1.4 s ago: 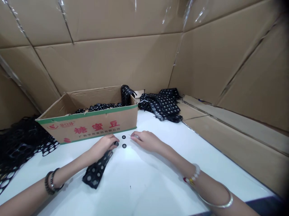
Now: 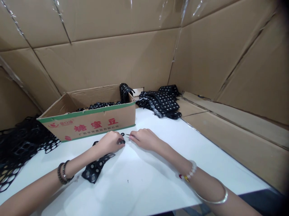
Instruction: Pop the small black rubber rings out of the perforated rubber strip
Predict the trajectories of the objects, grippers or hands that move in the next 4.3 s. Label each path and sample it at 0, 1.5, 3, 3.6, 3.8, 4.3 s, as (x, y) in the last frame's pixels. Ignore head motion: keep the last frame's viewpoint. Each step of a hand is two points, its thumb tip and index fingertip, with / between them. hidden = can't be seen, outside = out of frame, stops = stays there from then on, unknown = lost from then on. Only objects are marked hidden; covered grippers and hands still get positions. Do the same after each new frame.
small black rubber ring: (123, 142) (113, 127) hidden hidden hidden hidden
small black rubber ring: (122, 134) (115, 124) hidden hidden hidden hidden
left hand: (123, 144)/(124, 142) (114, 125)/(117, 126) (90, 167)/(91, 175) (101, 168)/(94, 167) (106, 173)/(95, 164) (99, 165)/(99, 171)
right hand: (130, 136)/(133, 138) (133, 134)/(135, 135) (108, 155)/(110, 168) (111, 148)/(117, 157) (109, 154)/(113, 163) (109, 157)/(114, 167)

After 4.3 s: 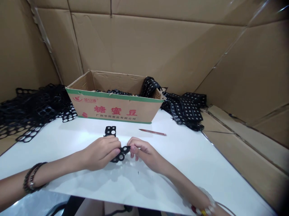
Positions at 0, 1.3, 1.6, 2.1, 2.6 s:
black perforated rubber strip: (116, 149) (89, 167) (85, 180) (81, 194) (62, 192)
left hand: (119, 150)/(117, 155) (98, 178)/(96, 194) (96, 189)/(93, 208) (90, 162)/(82, 179) (47, 176)/(51, 189)
right hand: (132, 146)/(132, 157) (94, 180)/(110, 180) (97, 174)/(98, 194) (140, 62)/(144, 82) (80, 134)/(92, 139)

